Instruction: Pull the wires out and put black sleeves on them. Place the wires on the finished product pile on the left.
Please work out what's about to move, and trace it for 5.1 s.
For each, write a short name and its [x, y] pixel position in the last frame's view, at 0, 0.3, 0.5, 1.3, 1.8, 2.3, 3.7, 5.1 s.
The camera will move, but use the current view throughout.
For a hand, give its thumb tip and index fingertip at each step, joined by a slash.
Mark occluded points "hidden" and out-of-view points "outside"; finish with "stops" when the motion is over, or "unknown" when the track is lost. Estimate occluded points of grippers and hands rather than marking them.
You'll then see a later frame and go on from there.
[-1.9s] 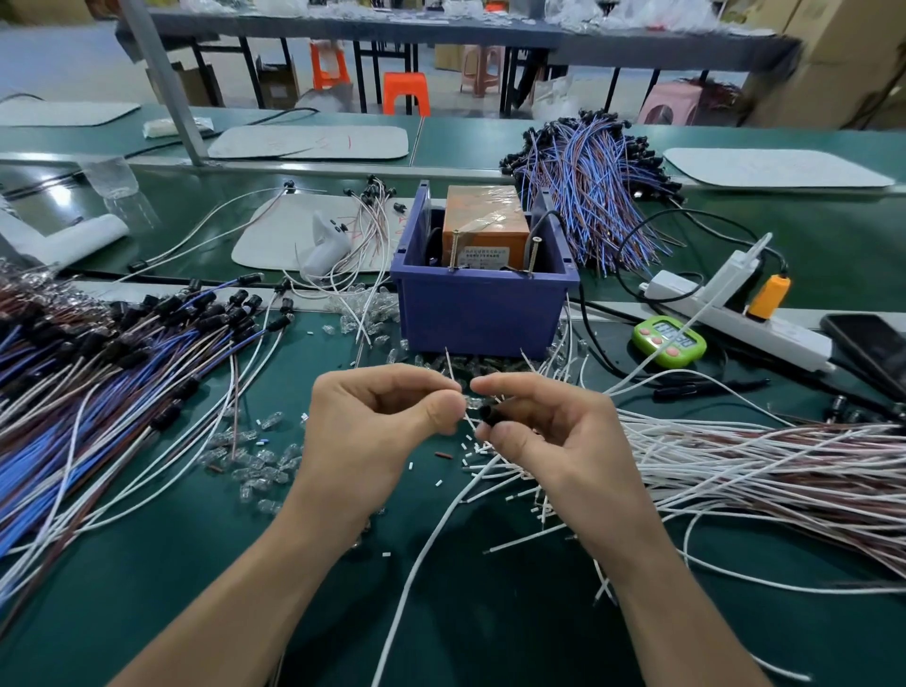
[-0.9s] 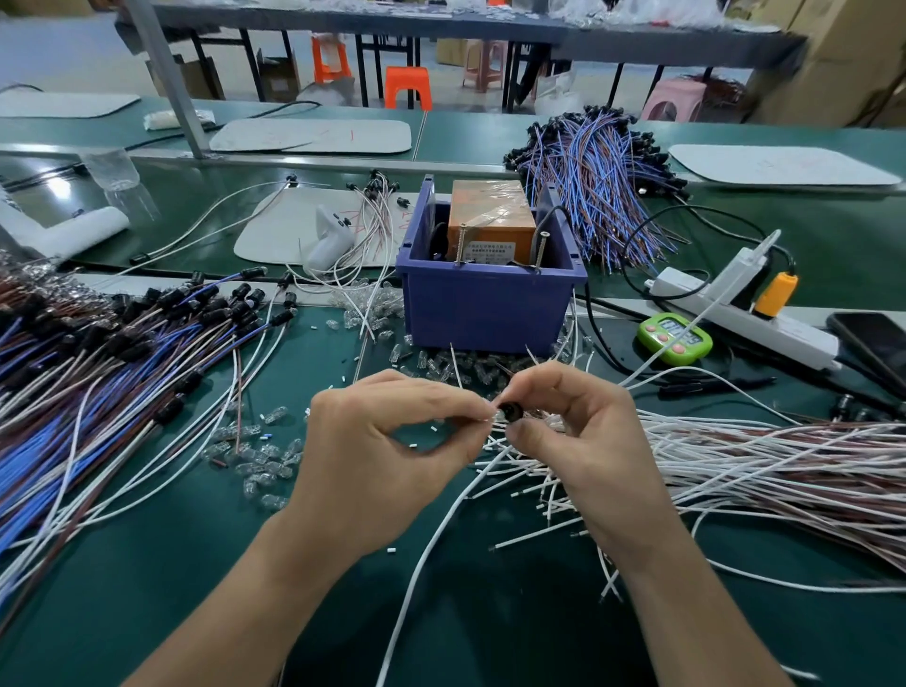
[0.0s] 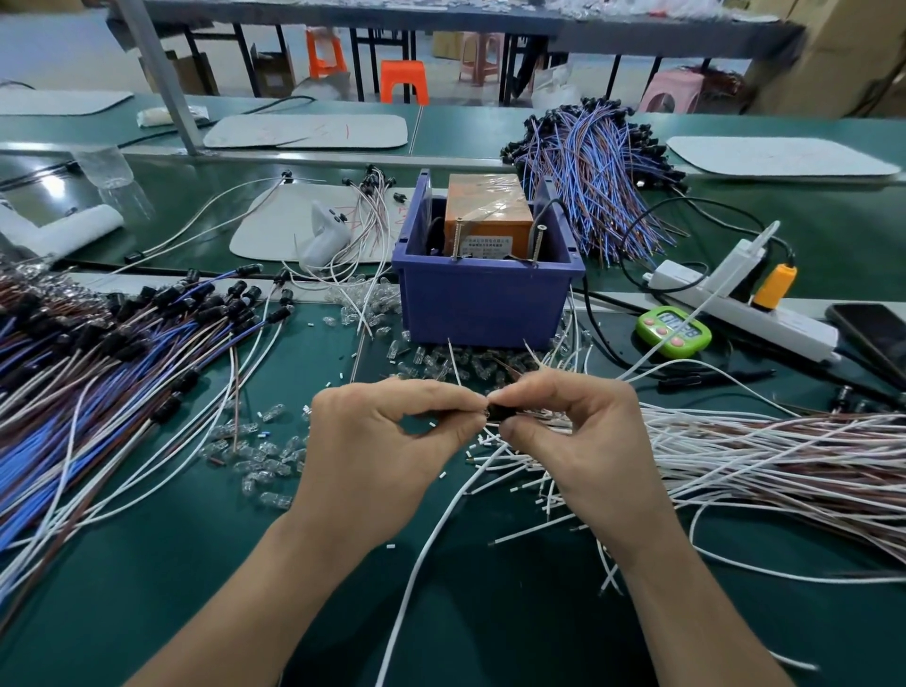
white and brown wire pair with black socket: [500, 412] [496, 419] [496, 424] [481, 451] [483, 457] [416, 241] [180, 330] hidden
small clear bulb: [483, 412] [480, 418] hidden hidden hidden [365, 196] hidden hidden
left hand: [478, 417]/[483, 371] [476, 422]/[483, 395] [478, 429]/[484, 405] [483, 493]/[471, 450] [486, 495]/[470, 457] [434, 313]/[449, 285] [131, 355]/[145, 344] [140, 354]/[159, 355]
right hand: [496, 423]/[487, 399] [496, 428]/[489, 401] [495, 432]/[487, 406] [485, 460]/[473, 430] [486, 469]/[474, 444] [403, 226]/[385, 210] [233, 291]/[188, 268] [281, 336]/[275, 359]

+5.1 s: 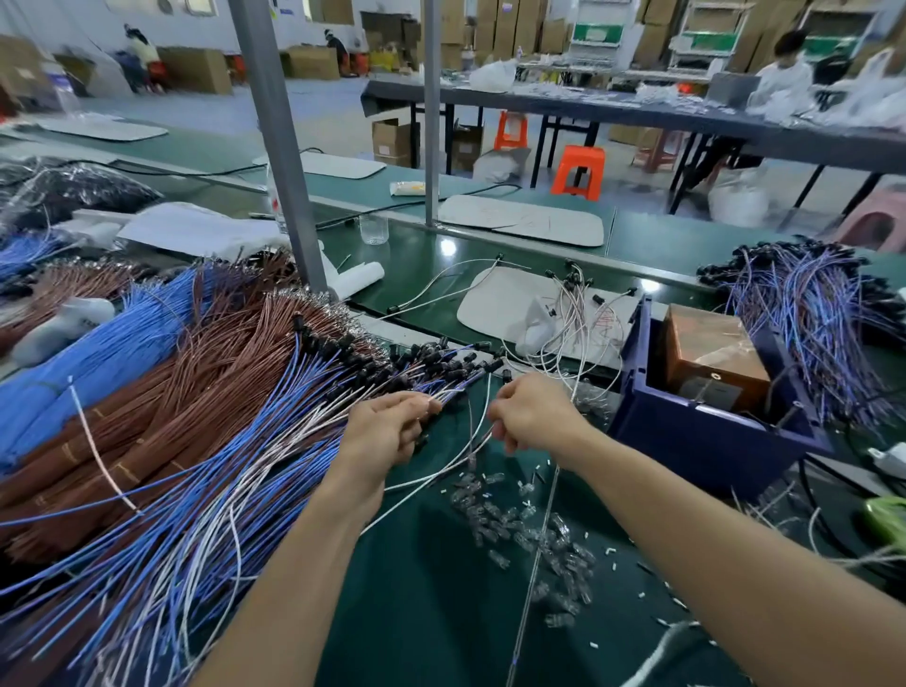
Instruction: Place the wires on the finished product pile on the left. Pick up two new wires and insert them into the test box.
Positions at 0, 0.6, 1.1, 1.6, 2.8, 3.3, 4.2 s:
white and brown wire pair with black socket: [478, 429] [479, 421] [607, 429] [781, 522] [810, 607] [812, 583] [759, 541]
left hand: [423, 405]/[441, 412] [476, 443]/[477, 431] [548, 447]/[566, 436] [688, 482]/[713, 489] [578, 514]/[595, 507] [588, 419]/[601, 444] [780, 470]/[774, 475]
right hand: [508, 412]/[498, 430] [503, 407]/[496, 414] [619, 404]/[628, 416] [890, 555]/[863, 592] outside [873, 617]/[882, 641] [753, 507]/[741, 511]

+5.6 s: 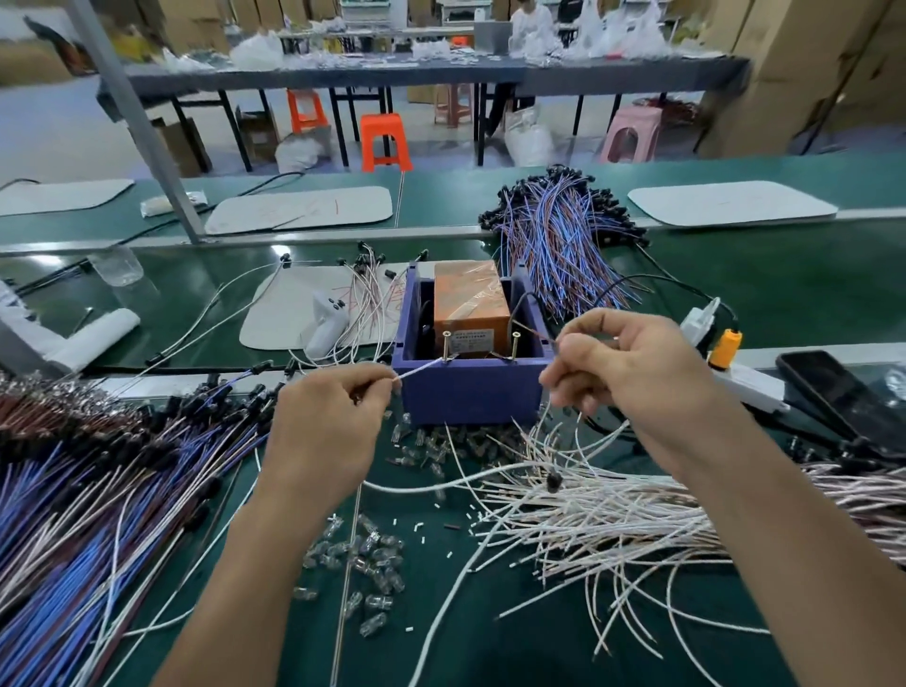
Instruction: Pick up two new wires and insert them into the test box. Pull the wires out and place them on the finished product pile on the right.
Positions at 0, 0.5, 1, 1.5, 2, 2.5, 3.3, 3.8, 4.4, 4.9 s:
white and brown wire pair with black socket: [545, 477] [552, 461] [553, 463] [554, 467] [557, 478] [799, 483] [736, 486] [767, 496] hidden hidden
left hand: [385, 379]/[403, 381] [390, 359]/[405, 366] [384, 355]/[398, 364] [384, 359]/[398, 366] [385, 361]/[402, 367] [498, 422]/[501, 414] [616, 438]/[623, 438] [522, 421]/[534, 411] [186, 489]/[190, 489] [264, 499]/[240, 501]
right hand: [561, 347]/[560, 354] [566, 351]/[566, 355] [564, 349]/[568, 353] [558, 358]/[562, 363] [552, 364]/[561, 369] [735, 369]/[745, 344] [772, 506]/[742, 476] [672, 500]/[644, 441] [302, 457]/[263, 451] [279, 447]/[264, 470]

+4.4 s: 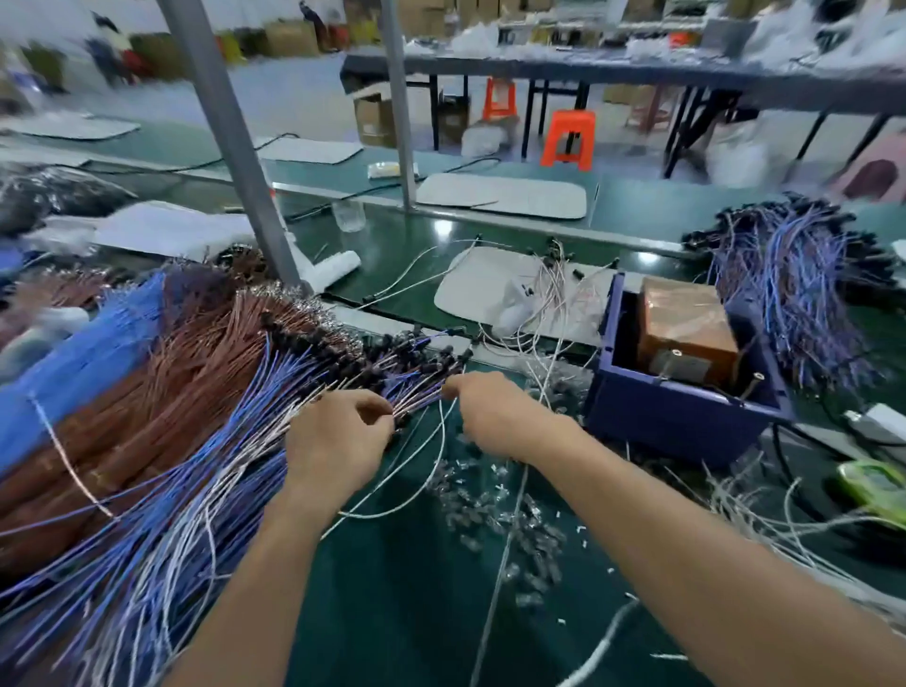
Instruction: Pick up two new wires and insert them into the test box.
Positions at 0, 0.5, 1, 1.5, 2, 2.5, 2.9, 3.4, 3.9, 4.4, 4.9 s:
white and brown wire pair with black socket: hidden hidden hidden hidden [469, 415] [473, 420] [440, 398] [492, 367] [615, 321] [727, 495] [684, 511]
left hand: [391, 414]/[393, 415] [443, 445]/[421, 439] [407, 451]/[409, 452] [432, 436]/[427, 441] [381, 386]/[394, 348] [386, 384]/[396, 363] [382, 367]/[381, 350] [483, 366]/[483, 345] [522, 344]/[541, 347] [727, 508]/[733, 475] [648, 504]/[653, 494]
right hand: [481, 420]/[447, 403] [463, 405]/[446, 420] [473, 412]/[460, 428] [517, 391]/[487, 387] [473, 370]/[470, 367] [479, 375]/[477, 364] [485, 376]/[475, 372] [529, 333]/[513, 342] [717, 304]/[699, 312] [776, 514]/[741, 472] [714, 516]/[713, 533]

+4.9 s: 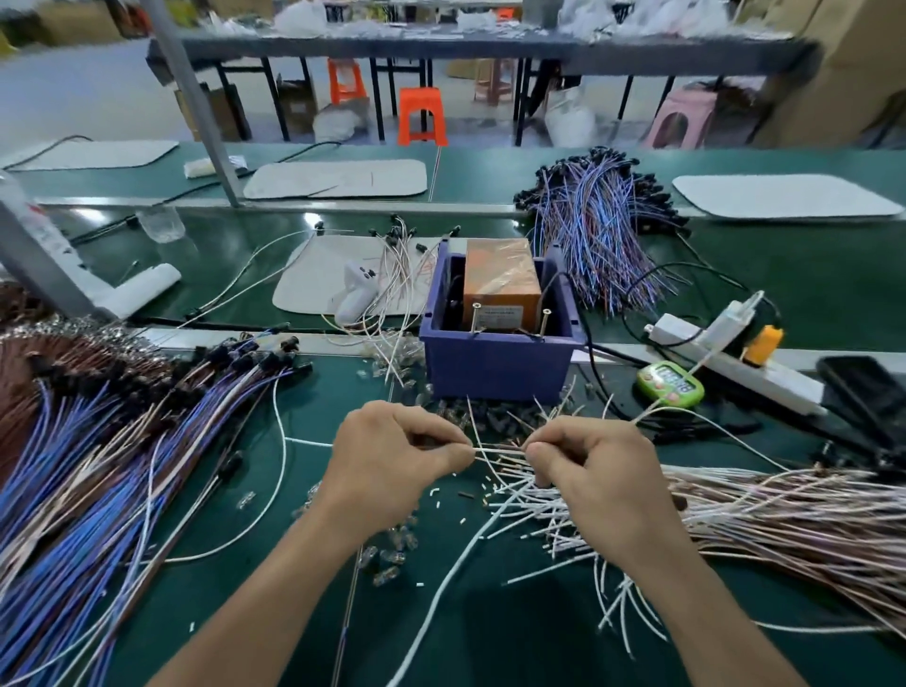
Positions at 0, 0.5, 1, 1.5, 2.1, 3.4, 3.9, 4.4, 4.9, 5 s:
white and brown wire pair with black socket: [503, 450] [530, 412] [489, 450] [588, 467] [520, 471] [575, 447] [654, 497] [640, 483] [626, 478] [624, 479]
left hand: [476, 454]/[474, 443] [352, 403]/[333, 457] [348, 388]/[359, 384] [369, 387]/[408, 390] [403, 399]/[424, 425] [357, 369]/[360, 360] [407, 343]/[409, 347] [397, 343]/[402, 346] [437, 381]/[444, 381] [455, 395]/[461, 398]
right hand: [529, 447]/[523, 463] [552, 415]/[543, 424] [513, 456]/[508, 472] [564, 324]/[554, 323] [463, 360]/[482, 391] [589, 322]/[578, 319] [638, 373]/[617, 378] [615, 368]/[603, 376] [551, 398]/[547, 404] [539, 406]/[534, 414]

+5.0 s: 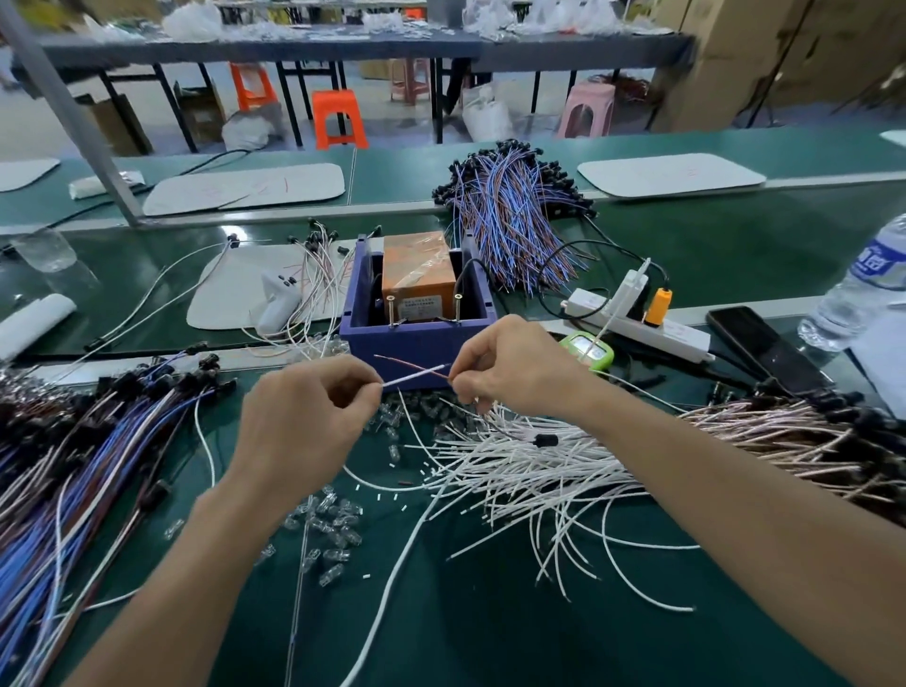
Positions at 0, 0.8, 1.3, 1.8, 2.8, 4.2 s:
white and brown wire pair with black socket: [542, 441] [543, 437] [557, 432] [487, 433] [573, 430] [623, 432]
left hand: [377, 386]/[382, 388] [389, 397]/[394, 403] [358, 394]/[369, 387] [346, 387]/[355, 375] [342, 356]/[347, 364] [487, 414]/[498, 396]
right hand: [462, 386]/[457, 395] [559, 448]/[558, 432] [544, 378]/[534, 377] [467, 384]/[458, 389] [516, 329]/[522, 357] [715, 445]/[704, 435]

